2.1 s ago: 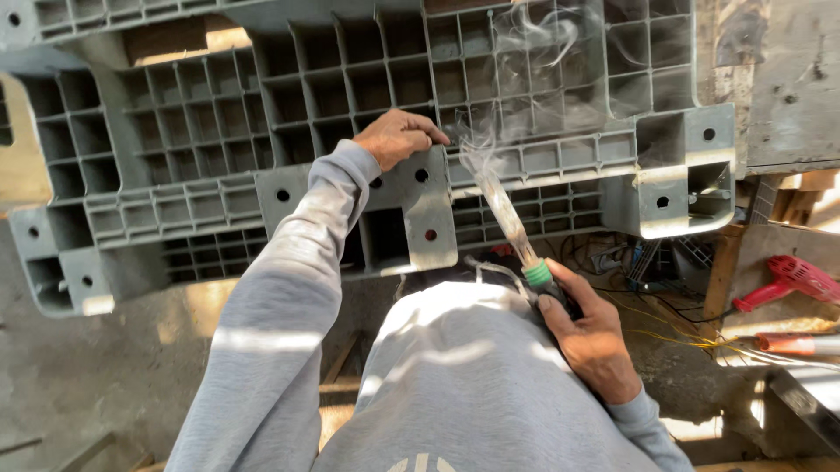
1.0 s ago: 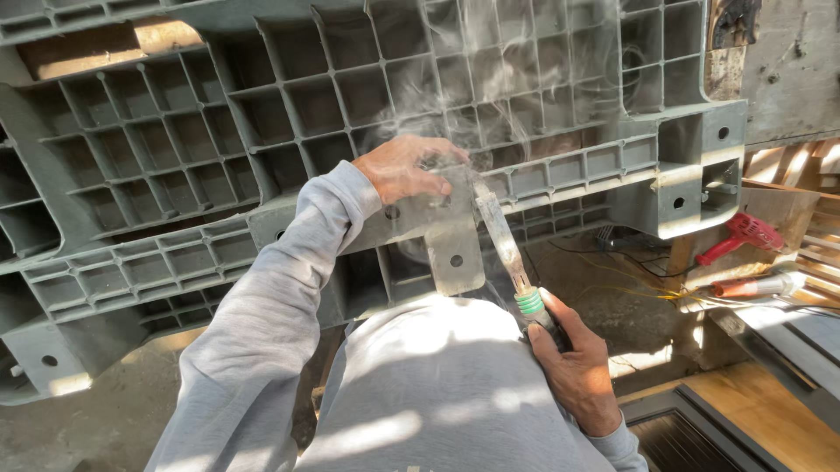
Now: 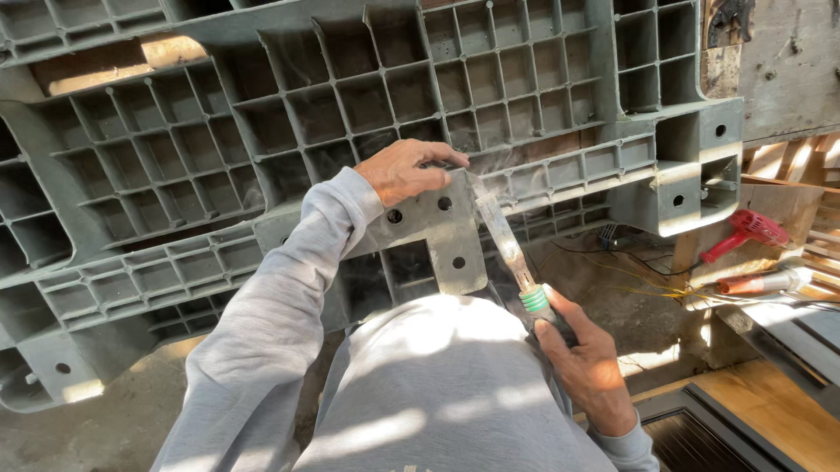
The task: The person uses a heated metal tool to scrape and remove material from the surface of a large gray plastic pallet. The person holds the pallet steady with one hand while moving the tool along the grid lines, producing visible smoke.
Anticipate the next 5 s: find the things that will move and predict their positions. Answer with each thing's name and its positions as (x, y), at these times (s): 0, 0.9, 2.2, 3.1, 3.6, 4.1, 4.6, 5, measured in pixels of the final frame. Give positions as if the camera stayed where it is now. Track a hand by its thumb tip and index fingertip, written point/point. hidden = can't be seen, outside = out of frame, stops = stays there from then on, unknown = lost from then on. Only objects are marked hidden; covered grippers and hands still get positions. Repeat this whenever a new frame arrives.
soldering iron with green and black handle: (520, 269) (525, 251) (519, 256) (519, 259) (523, 258) (527, 257) (523, 257) (515, 264)
left hand: (441, 183)/(459, 170) (456, 250)/(379, 180) (458, 240)/(394, 184) stops
right hand: (540, 326)/(547, 291) (568, 296)/(556, 260) (553, 302)/(551, 261) (553, 309)/(553, 267) (560, 305)/(558, 262) (569, 304)/(562, 258) (563, 303)/(559, 257) (549, 316)/(546, 268)

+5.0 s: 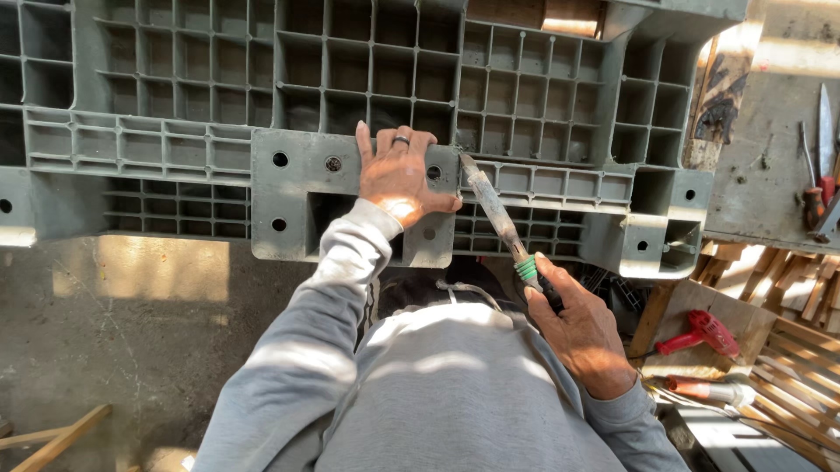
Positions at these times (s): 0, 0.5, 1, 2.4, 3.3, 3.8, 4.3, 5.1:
soldering iron with green and black handle: (512, 241) (510, 241) (512, 241) (511, 250) (497, 246) (513, 235) (514, 228) (540, 194)
left hand: (460, 207)/(427, 142) (462, 208)/(429, 140) (465, 206)/(432, 139) (468, 206)/(438, 139) (443, 126)/(440, 125) (450, 108)/(435, 115) (504, 57)/(483, 101) (552, 29)/(516, 105)
right hand: (528, 293)/(537, 252) (523, 290)/(533, 253) (524, 293)/(535, 256) (518, 304)/(534, 270) (496, 298)/(514, 267) (521, 284)/(540, 252) (517, 281)/(520, 262) (536, 241)/(544, 228)

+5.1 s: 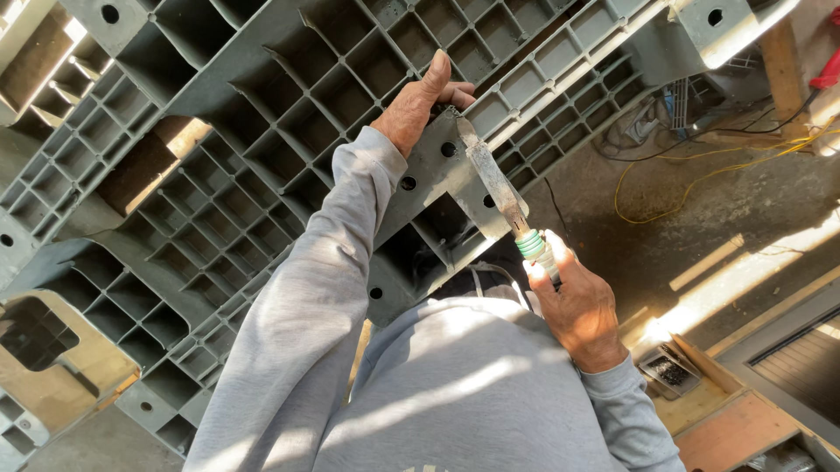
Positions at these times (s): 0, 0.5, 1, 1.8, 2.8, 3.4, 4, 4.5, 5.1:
soldering iron with green and black handle: (517, 222) (514, 225) (508, 237) (496, 240) (490, 243) (489, 243) (487, 243) (487, 254) (493, 249)
right hand: (533, 271)/(532, 260) (523, 279)/(523, 265) (519, 288)/(535, 260) (501, 290)/(504, 275) (494, 293)/(493, 284) (492, 290)/(491, 282) (491, 288)/(489, 275) (488, 300)/(505, 281) (492, 294)/(512, 271)

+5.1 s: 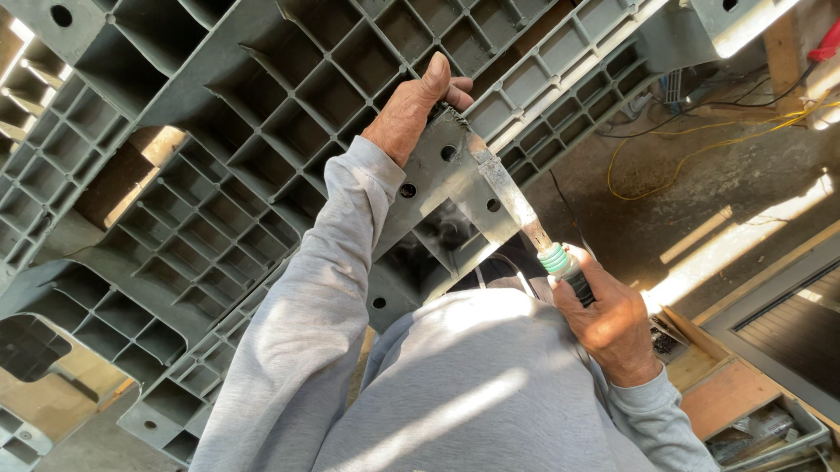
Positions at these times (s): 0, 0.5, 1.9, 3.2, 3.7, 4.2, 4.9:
soldering iron with green and black handle: (537, 235) (533, 235) (533, 233) (551, 231) (584, 221) (579, 219) (578, 214)
left hand: (433, 72)/(467, 115) (432, 75)/(467, 115) (433, 72)/(467, 116) (466, 183)/(430, 135) (446, 160)/(419, 137) (467, 172)/(430, 137) (476, 179)/(431, 133)
right hand: (552, 281)/(566, 250) (549, 286)/(556, 263) (548, 284)/(560, 255) (570, 283)/(570, 254) (615, 267)/(610, 232) (611, 263)/(610, 227) (610, 260)/(613, 219)

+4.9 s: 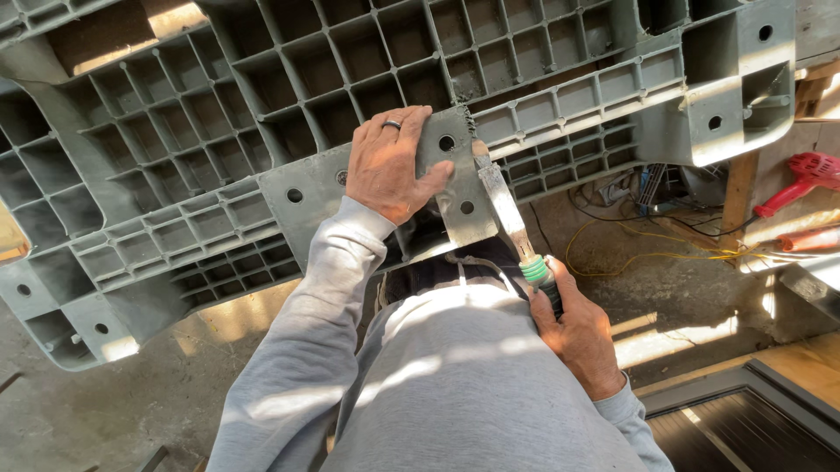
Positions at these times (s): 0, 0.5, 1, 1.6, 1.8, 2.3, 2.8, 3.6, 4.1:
soldering iron with green and black handle: (521, 243) (519, 240) (514, 238) (519, 237) (524, 237) (538, 249) (525, 244) (506, 237) (508, 234)
left hand: (447, 170)/(425, 109) (462, 215)/(419, 105) (457, 211)/(424, 103) (462, 207)/(422, 106) (467, 210)/(420, 107) (464, 208)/(421, 109) (461, 206)/(420, 108) stops
right hand: (533, 293)/(548, 259) (530, 286)/(547, 250) (521, 285)/(537, 250) (529, 283)/(543, 248) (536, 281)/(549, 248) (550, 294)/(561, 265) (537, 290)/(549, 260) (511, 281)/(528, 249) (514, 278)/(529, 250)

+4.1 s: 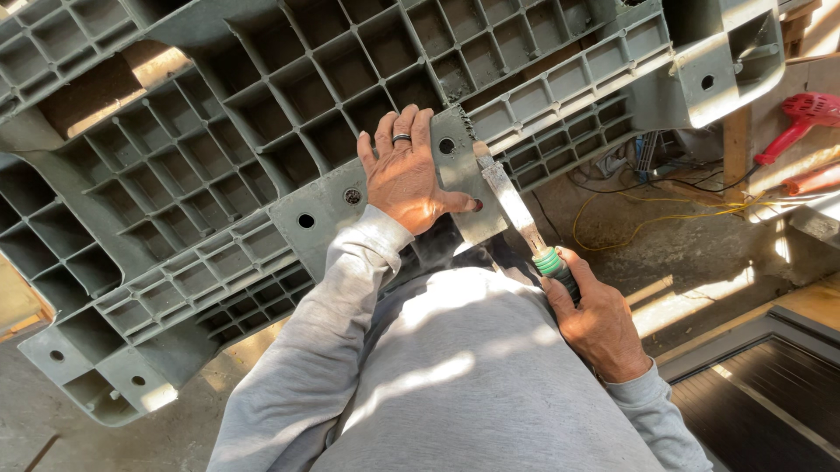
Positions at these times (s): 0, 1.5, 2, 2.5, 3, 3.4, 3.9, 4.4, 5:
soldering iron with green and black handle: (533, 237) (532, 235) (543, 236) (537, 235) (544, 231) (548, 225) (538, 224) stops
left hand: (478, 215)/(425, 115) (471, 211)/(422, 117) (436, 132)/(416, 100) (435, 133)/(415, 98) (437, 133)/(418, 98) (436, 130)/(418, 94) stops
right hand: (546, 281)/(556, 250) (547, 279)/(555, 249) (556, 282)/(566, 251) (548, 279)/(557, 252) (558, 277)/(565, 246) (567, 272)/(577, 235) (551, 268)/(567, 238) (552, 268)/(567, 235) (555, 265)/(562, 234)

